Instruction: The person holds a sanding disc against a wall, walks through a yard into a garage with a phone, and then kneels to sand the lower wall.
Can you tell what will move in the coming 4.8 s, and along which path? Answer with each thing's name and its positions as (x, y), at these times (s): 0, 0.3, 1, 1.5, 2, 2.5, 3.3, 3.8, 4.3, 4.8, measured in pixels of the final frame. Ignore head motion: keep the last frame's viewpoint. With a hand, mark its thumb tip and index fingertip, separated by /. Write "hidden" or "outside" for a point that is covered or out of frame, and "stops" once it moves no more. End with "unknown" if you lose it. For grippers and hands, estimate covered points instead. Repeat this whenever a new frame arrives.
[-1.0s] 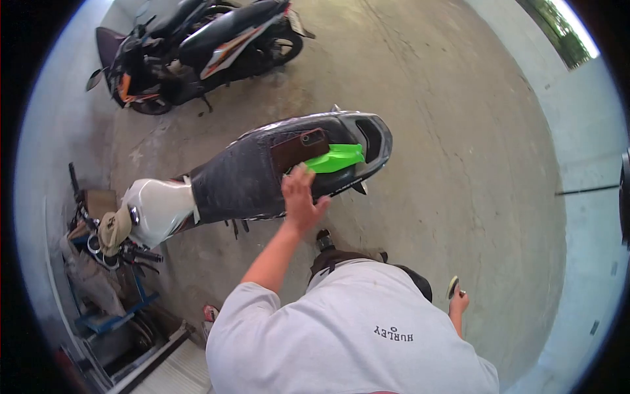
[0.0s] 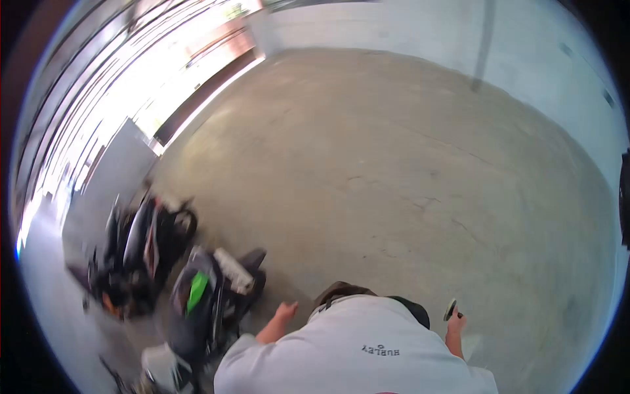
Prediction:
black and yellow sanding disc: (451, 309) (456, 259) (476, 306) (546, 234) (560, 172) (557, 137) (550, 103) (547, 125) (541, 91) (532, 37)
left hand: (300, 304)/(291, 308) (333, 277)/(324, 278) (461, 169)/(457, 171) (502, 143)/(497, 146) (471, 150)/(470, 149) (542, 107)/(539, 109) (509, 105)/(504, 105) (511, 65)/(509, 68) (509, 74)/(507, 75) (496, 66)/(493, 65)
right hand: (454, 306)/(453, 313) (462, 258)/(463, 265) (483, 300)/(475, 313) (550, 233)/(544, 242) (563, 171)/(560, 176) (551, 189)/(547, 198) (551, 102)/(551, 106) (545, 123)/(548, 127) (541, 89)/(542, 93) (532, 38)/(533, 40)

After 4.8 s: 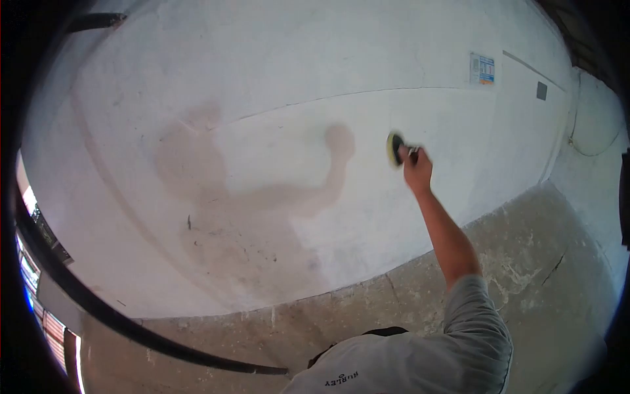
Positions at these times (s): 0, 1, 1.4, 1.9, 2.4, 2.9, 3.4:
black and yellow sanding disc: (396, 149) (371, 77) (414, 77) (436, 71) (370, 110) (300, 304) (268, 393)
left hand: (299, 364)/(289, 360) (272, 257)/(274, 260) (293, 238)/(290, 241) (309, 235)/(304, 233) (321, 276)/(319, 276) (348, 379)/(348, 381) outside
right hand: (398, 152)/(408, 160) (376, 77)/(387, 80) (413, 81)/(420, 87) (437, 71)/(440, 79) (374, 112)/(380, 108) (306, 302)/(294, 295) (268, 392)/(259, 387)

